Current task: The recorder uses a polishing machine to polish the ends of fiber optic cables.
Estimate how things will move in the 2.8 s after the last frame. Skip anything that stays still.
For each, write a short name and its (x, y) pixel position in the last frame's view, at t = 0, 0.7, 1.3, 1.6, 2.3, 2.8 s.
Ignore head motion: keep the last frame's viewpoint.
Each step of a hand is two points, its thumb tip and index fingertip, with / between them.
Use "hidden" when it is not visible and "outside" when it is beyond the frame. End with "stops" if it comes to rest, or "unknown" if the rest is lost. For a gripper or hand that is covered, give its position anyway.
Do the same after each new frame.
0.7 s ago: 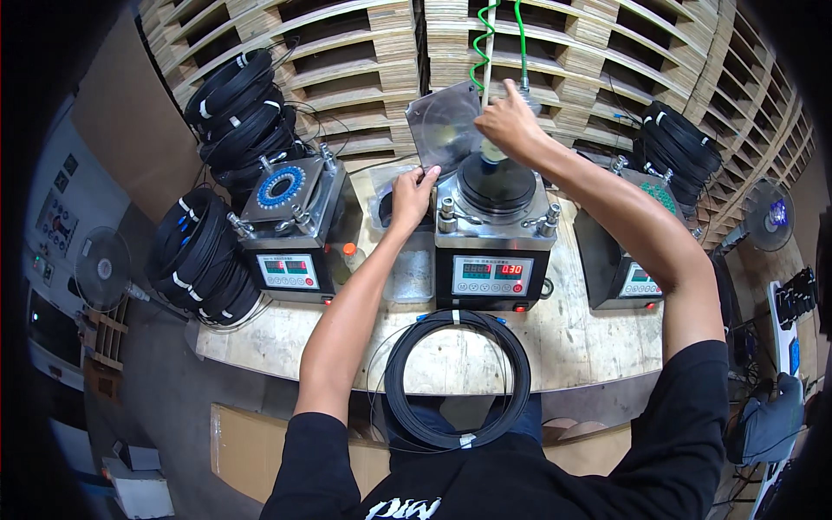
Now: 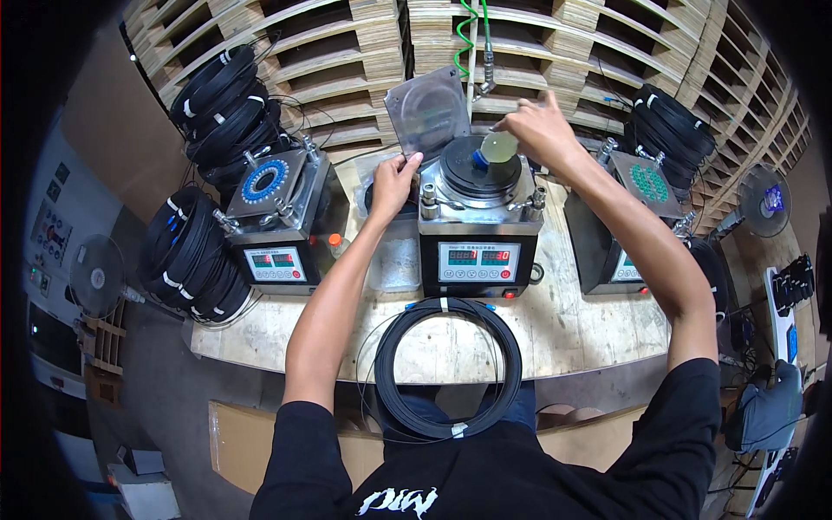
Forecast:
square metal polishing fixture plate with green connectors: (428, 113) (425, 112) (426, 115) (440, 133) (477, 146) (482, 160)
small bottle of yellowish liquid with blue cap: (495, 149) (565, 254) (561, 260) stops
left hand: (420, 156)/(414, 168) (413, 153)/(401, 174) (424, 156)/(418, 160) (426, 161)/(422, 159) (434, 150)/(429, 138) (438, 166)/(434, 157)
right hand: (523, 141)/(509, 130) (547, 252)/(571, 236) (422, 58)/(426, 73) (445, 80)/(464, 95) (525, 142)/(526, 124) (523, 158)/(518, 147)

